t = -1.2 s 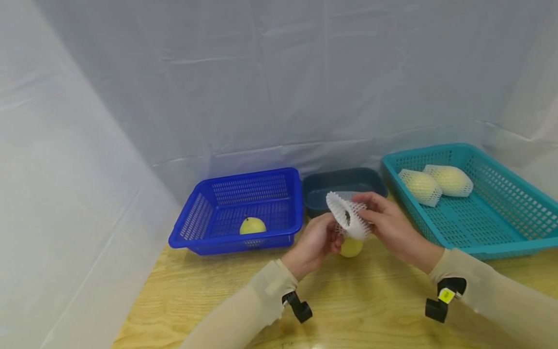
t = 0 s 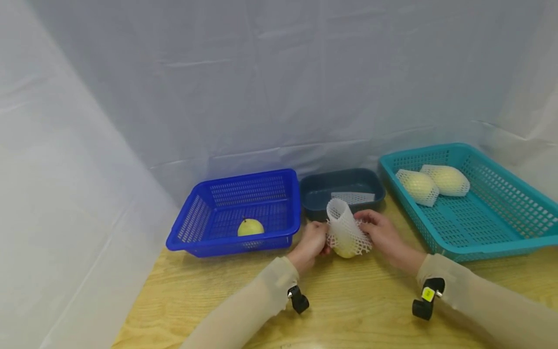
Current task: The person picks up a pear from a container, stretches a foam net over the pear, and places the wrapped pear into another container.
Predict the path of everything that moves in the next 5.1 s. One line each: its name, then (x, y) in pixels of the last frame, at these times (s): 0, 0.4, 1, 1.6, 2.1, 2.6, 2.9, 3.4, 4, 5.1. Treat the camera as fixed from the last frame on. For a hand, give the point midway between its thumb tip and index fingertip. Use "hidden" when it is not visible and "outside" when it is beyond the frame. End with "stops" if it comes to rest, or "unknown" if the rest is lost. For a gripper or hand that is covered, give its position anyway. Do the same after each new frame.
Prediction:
yellow pear: (347, 244) (347, 244) (347, 244) (347, 244) (348, 244) (347, 242) (346, 238) (345, 233) (339, 229) (345, 230)
left hand: (320, 226) (319, 234) (317, 240) (315, 240) (332, 238) (335, 243) (332, 239) (337, 233) (331, 224) (334, 220)
right hand: (347, 219) (349, 225) (350, 232) (350, 231) (346, 231) (344, 235) (341, 234) (342, 230) (340, 226) (338, 212)

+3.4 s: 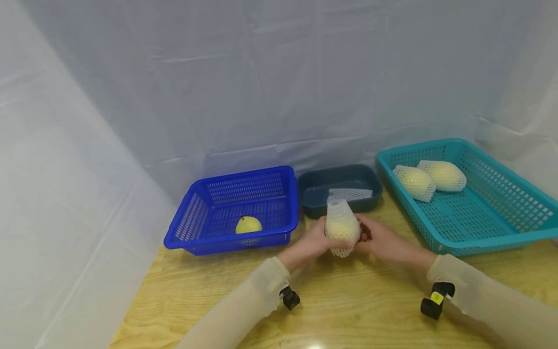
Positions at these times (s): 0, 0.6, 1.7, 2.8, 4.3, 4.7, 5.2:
left hand: (335, 229) (328, 221) (331, 217) (328, 220) (336, 225) (331, 225) (331, 229)
right hand: (339, 227) (338, 223) (336, 209) (337, 213) (339, 221) (342, 217) (341, 222)

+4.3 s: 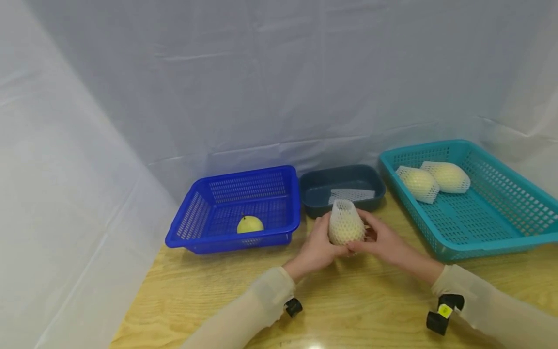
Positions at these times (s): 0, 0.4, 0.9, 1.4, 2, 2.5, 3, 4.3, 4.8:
yellow pear: (347, 229) (346, 229) (351, 232) (352, 228) (346, 228) (347, 230) (350, 230) (387, 210) hidden
white foam net: (346, 225) (346, 225) (351, 229) (352, 228) (346, 228) (347, 230) (350, 230) (386, 208) hidden
left hand: (338, 226) (333, 225) (332, 229) (341, 228) (334, 227) (332, 230) (336, 230) (377, 237) unknown
right hand: (341, 222) (344, 217) (343, 222) (342, 222) (344, 221) (343, 224) (344, 222) (375, 197) unknown

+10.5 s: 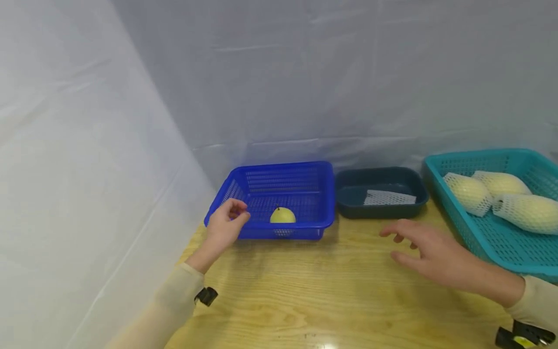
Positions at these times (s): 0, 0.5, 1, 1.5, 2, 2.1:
left hand: (243, 209) (208, 207) (212, 218) stops
right hand: (372, 241) (368, 245) (346, 235) (308, 211) (291, 197) unknown

